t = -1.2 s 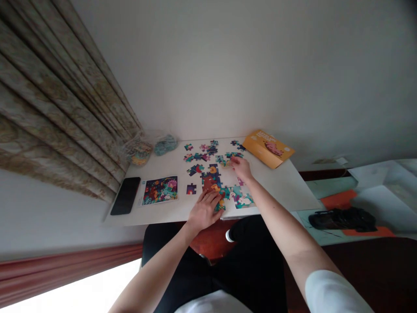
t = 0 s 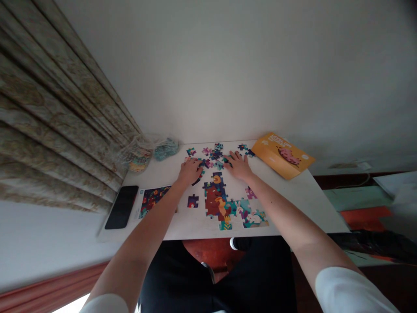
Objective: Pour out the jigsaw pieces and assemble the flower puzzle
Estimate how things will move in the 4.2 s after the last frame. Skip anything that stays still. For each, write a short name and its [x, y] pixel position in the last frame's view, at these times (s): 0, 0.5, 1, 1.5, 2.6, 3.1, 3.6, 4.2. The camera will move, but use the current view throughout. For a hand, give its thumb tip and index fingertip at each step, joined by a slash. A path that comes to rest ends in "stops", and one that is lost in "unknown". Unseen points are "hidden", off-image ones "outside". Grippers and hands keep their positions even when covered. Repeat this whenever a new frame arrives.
left hand: [201, 167]/[203, 163] [209, 164]/[212, 162] [201, 161]/[205, 157] [194, 175]/[196, 168] [200, 172]/[202, 165] stops
right hand: [224, 164]/[224, 156] [219, 158]/[217, 152] [232, 153]/[231, 151] [222, 169]/[216, 166] [244, 174]/[247, 164] [243, 165]/[244, 157] [267, 162]/[278, 145] [276, 161]/[284, 151]

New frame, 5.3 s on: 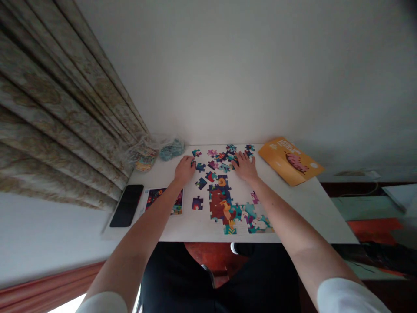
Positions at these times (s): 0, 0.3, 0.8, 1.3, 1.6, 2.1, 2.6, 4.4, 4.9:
green leafy jigsaw piece: [196, 153] [197, 151] [203, 156] [243, 209] [243, 223] [241, 225] [243, 228] stops
left hand: [194, 162]/[196, 159] [199, 154]/[199, 147] [210, 157]/[206, 156] [242, 213]/[238, 209] [231, 232]/[234, 218] [231, 233]/[235, 224] [232, 233]/[236, 226] [255, 225]/[251, 211] [249, 225]/[248, 213]
right hand: [233, 160]/[234, 153] [235, 159]/[236, 156] [247, 151]/[245, 154] [246, 210]/[245, 203] [243, 221]/[243, 218] [241, 220]/[241, 220] [249, 235]/[245, 225] [211, 232]/[210, 233] [213, 230]/[213, 225]

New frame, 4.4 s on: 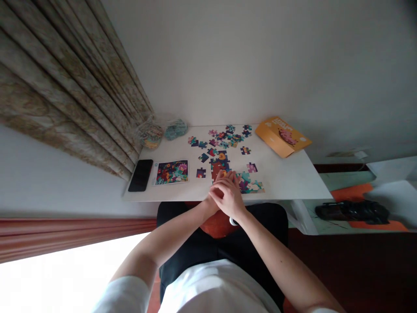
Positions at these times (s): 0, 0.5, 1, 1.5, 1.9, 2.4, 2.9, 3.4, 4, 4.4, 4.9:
pink and purple jigsaw piece: [251, 167] [251, 167] [251, 167] [252, 168] [254, 161] [250, 158] [246, 156] stops
left hand: [248, 185]/[245, 177] [244, 188]/[243, 179] [230, 189]/[231, 178] [236, 194]/[234, 177] stops
right hand: [212, 189]/[211, 190] [214, 187]/[214, 184] [265, 172]/[262, 172] [252, 170]/[256, 166] [251, 161]/[252, 158] [237, 151]/[239, 145] [200, 160]/[202, 155] [230, 144]/[228, 141] [234, 146]/[234, 140] [236, 148]/[238, 143] [238, 146]/[242, 142]

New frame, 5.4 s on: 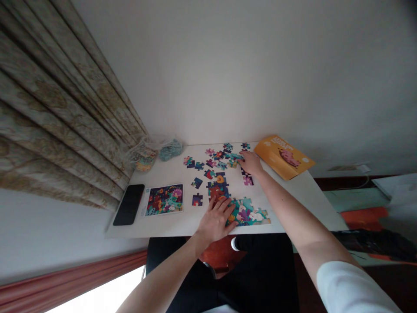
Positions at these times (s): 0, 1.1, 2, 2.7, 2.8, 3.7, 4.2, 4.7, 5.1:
turquoise jigsaw piece: [240, 157] [236, 152] [230, 162] [242, 170] [242, 169] [256, 181] [264, 195] [259, 201] [260, 197]
right hand: [239, 160]/[239, 154] [235, 156]/[235, 154] [231, 165]/[234, 163] [241, 176]/[244, 175] [242, 175]/[245, 174] [253, 184]/[256, 178] [268, 192]/[265, 190] [261, 199]/[261, 195] [265, 197]/[269, 197]

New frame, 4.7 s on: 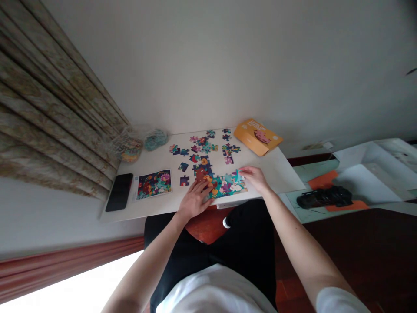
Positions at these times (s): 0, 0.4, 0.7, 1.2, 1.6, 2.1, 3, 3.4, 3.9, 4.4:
right hand: [237, 173]/[239, 171] [241, 171]/[245, 172] [242, 174]/[241, 168] [238, 177]/[238, 175] [236, 178]/[237, 175] [235, 178]/[235, 175] [233, 194]/[231, 180] [232, 195]/[237, 171] [234, 193]/[231, 180] [233, 191]/[237, 172]

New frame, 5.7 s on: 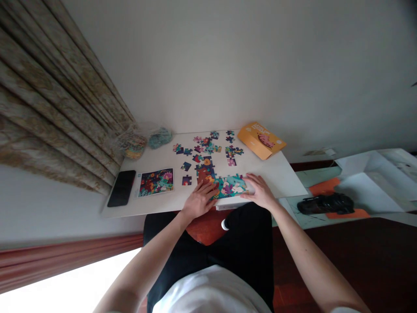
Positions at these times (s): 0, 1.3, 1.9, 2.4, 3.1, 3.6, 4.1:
right hand: [241, 194]/[242, 177] [226, 158]/[229, 150] unknown

